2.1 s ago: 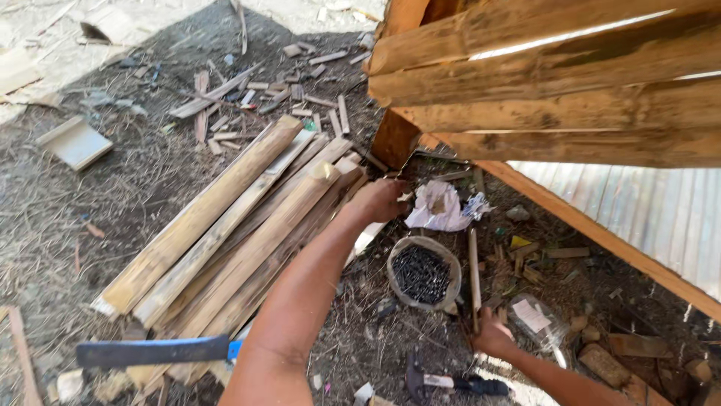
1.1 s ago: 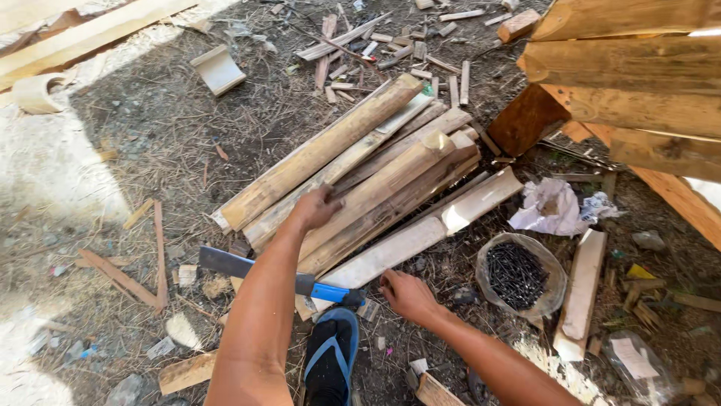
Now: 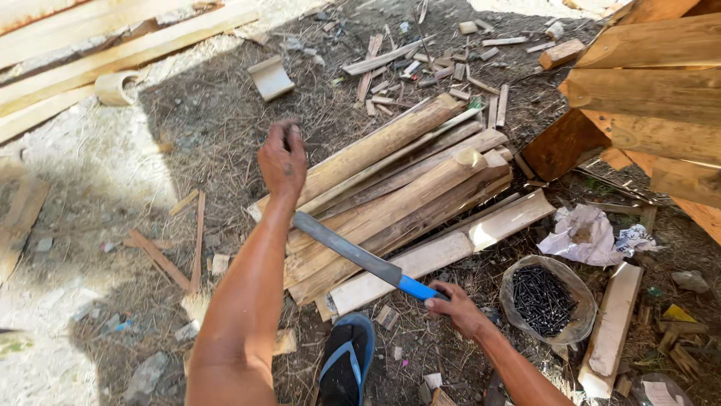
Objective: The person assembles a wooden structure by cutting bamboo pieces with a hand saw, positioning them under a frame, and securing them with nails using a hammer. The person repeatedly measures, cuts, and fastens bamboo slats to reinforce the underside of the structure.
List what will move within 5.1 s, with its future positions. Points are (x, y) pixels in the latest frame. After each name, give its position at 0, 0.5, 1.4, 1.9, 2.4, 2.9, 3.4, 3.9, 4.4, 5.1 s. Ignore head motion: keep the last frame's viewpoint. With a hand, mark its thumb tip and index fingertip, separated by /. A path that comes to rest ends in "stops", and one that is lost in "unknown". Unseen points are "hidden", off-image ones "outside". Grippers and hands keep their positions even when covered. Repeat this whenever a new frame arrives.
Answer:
machete with blue handle: (370, 262) (483, 236) (531, 239) (508, 226) (491, 202) (566, 207) (602, 243) (613, 209) (579, 182) (609, 34)
tan bamboo slat: (389, 161) (380, 170) (410, 180) (363, 228) (427, 186) (598, 67) outside outside outside outside
left hand: (291, 127)/(294, 124) (369, 176)/(365, 175) (372, 146)/(359, 155) (347, 179)/(331, 190) (418, 128)/(396, 104) (532, 143)/(517, 98) outside outside outside (710, 36)/outside
right hand: (424, 304)/(423, 298) (459, 295)/(463, 287) (475, 281)/(485, 289) (485, 277)/(488, 271) (447, 257)/(460, 262) (479, 259)/(484, 262) (507, 295)/(515, 301) (517, 276)/(532, 277) (539, 225)/(530, 234) (519, 147)/(520, 157)

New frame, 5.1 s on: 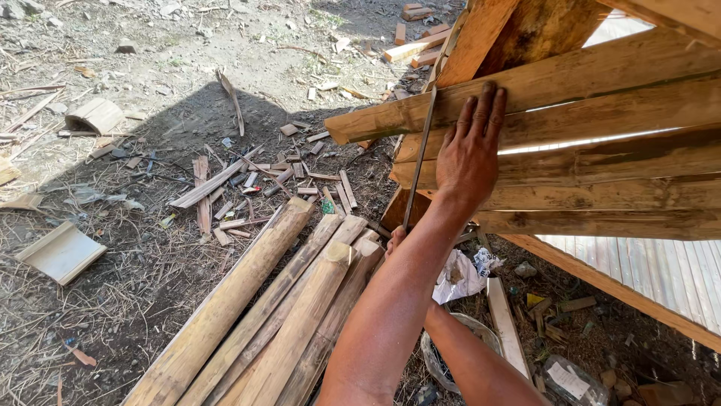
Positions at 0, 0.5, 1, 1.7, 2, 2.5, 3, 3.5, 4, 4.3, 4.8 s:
machete with blue handle: (418, 169) (394, 205) (394, 334) outside outside outside outside outside outside outside outside
tan bamboo slat: (501, 90) (491, 91) (237, 306) outside outside outside outside outside outside outside outside
left hand: (476, 147)/(503, 91) (488, 123)/(494, 68) (288, 310)/(292, 286) outside outside outside outside outside outside outside outside
right hand: (385, 249)/(389, 253) (375, 278)/(381, 277) (397, 384)/(402, 385) outside outside outside outside outside outside outside outside

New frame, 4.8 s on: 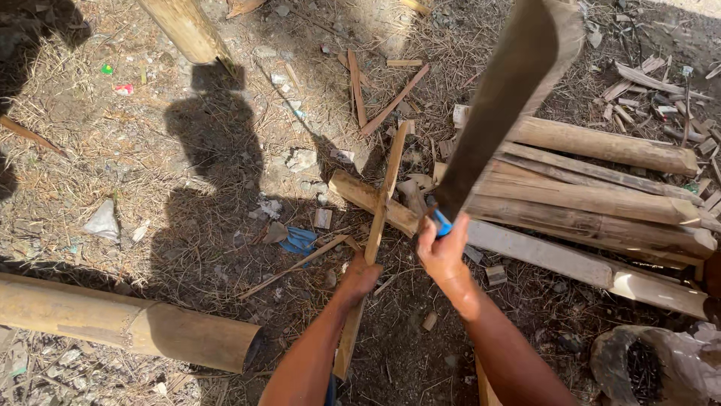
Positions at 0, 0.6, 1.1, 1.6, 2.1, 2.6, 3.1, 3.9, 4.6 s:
machete with blue handle: (496, 113) (596, 112) (471, 95) (419, 187) (395, 206) (473, 128) (589, 80) (403, 215) (411, 228)
tan bamboo slat: (372, 250) (374, 243) (376, 255) (379, 256) (387, 262) (378, 260) (387, 269) (367, 297) (447, 241)
left hand: (379, 270)/(368, 253) (378, 270)/(371, 250) (383, 271)/(364, 250) (381, 280)/(362, 250) (389, 279)/(371, 257) (388, 276)/(373, 263) (397, 284)/(375, 264) (389, 285)/(369, 260) (436, 237)/(430, 230)
right hand: (437, 219)/(450, 207) (458, 210)/(469, 200) (465, 182)/(478, 170) (430, 229)/(430, 225) (405, 243)/(416, 235) (442, 215)/(456, 209) (506, 181)/(510, 174) (412, 255)/(423, 253) (457, 294)/(475, 253)

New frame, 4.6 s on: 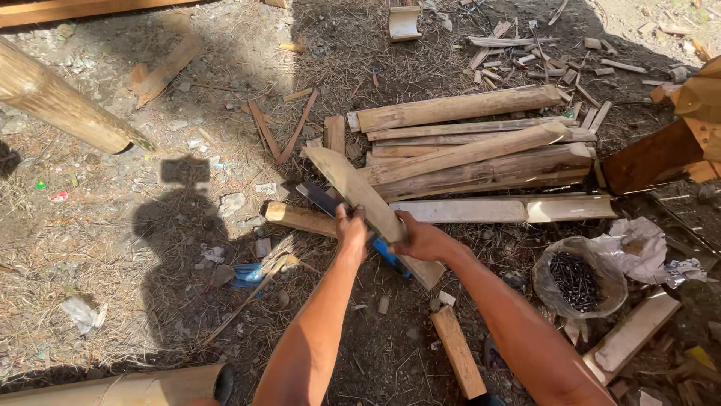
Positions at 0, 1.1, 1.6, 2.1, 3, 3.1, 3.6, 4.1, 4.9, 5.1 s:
machete with blue handle: (338, 212) hidden hidden hidden (347, 217) (347, 212) (337, 214) (328, 191) (322, 138) (301, 197)
tan bamboo slat: (372, 212) outside outside outside (253, 229) (266, 237) (329, 235) (321, 253) (329, 253) (334, 252)
left hand: (360, 211)/(356, 209) outside outside outside (288, 218)/(285, 221) (295, 229)/(291, 227) (331, 228)/(318, 225) (319, 240)/(315, 239) (325, 236)/(321, 238) (326, 235)/(316, 237)
right hand: (393, 252)/(400, 215) (639, 218)/(652, 207) (644, 240)/(650, 244) (606, 252)/(610, 255) (373, 247)/(388, 239) (370, 242)/(384, 233) (350, 252)/(349, 222) (356, 228)/(360, 218) (334, 205)/(336, 203) (335, 228)/(341, 215)

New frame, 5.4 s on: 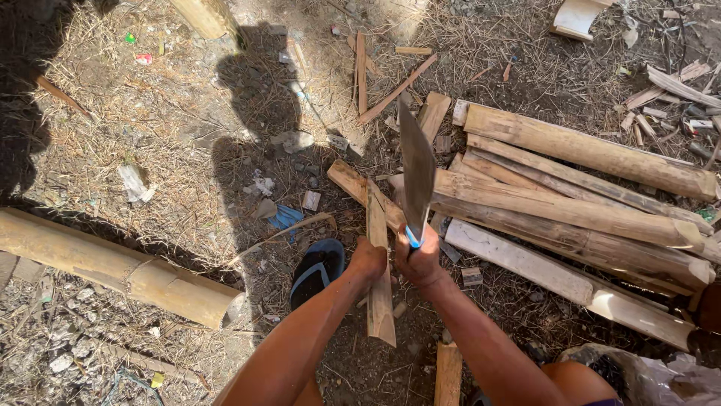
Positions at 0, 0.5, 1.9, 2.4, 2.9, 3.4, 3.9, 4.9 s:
machete with blue handle: (416, 175) (437, 150) (441, 198) (447, 198) (447, 198) (447, 198) (447, 198) hidden
tan bamboo slat: (379, 262) (381, 260) (386, 230) (608, 296) outside outside outside outside
left hand: (382, 245)/(372, 243) (384, 245)/(372, 240) (386, 221)/(383, 222) (604, 308)/(594, 292) outside outside/(570, 405) outside outside
right hand: (404, 232)/(405, 230) (407, 227)/(410, 225) (437, 249)/(449, 251) (591, 341)/(654, 322) outside outside outside outside

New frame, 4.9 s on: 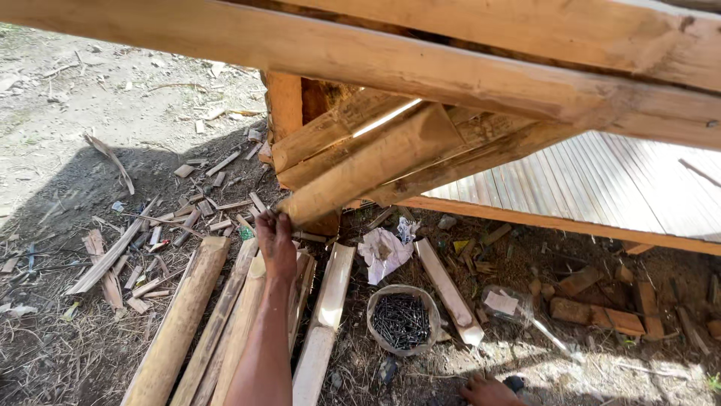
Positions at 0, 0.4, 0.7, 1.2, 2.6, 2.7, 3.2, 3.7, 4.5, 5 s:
tan bamboo slat: (370, 164) (304, 81) (296, 84) (325, 90) (297, 86) (295, 85) (305, 78) (300, 71) (304, 69) (303, 85)
claw hammer: (501, 387) (436, 361) (412, 247) (367, 139) (331, 131) (330, 131) (266, 198) (273, 150) (284, 221) (269, 171)
left hand: (283, 214)/(279, 216) (255, 118)/(254, 119) (258, 114)/(256, 118) (251, 114)/(253, 115) (241, 131)/(238, 130) (250, 131)/(245, 128) (262, 127)/(256, 119) (257, 121)/(250, 113) (291, 120)/(236, 122) (284, 158)/(261, 143)
right hand: (468, 402)/(462, 387) (446, 362)/(453, 361) (413, 273)/(415, 266) (386, 173)/(377, 137) (360, 166)/(328, 128) (360, 164)/(327, 128) (308, 185)/(259, 188) (297, 182)/(253, 174) (284, 199)/(299, 196) (303, 185)/(307, 176)

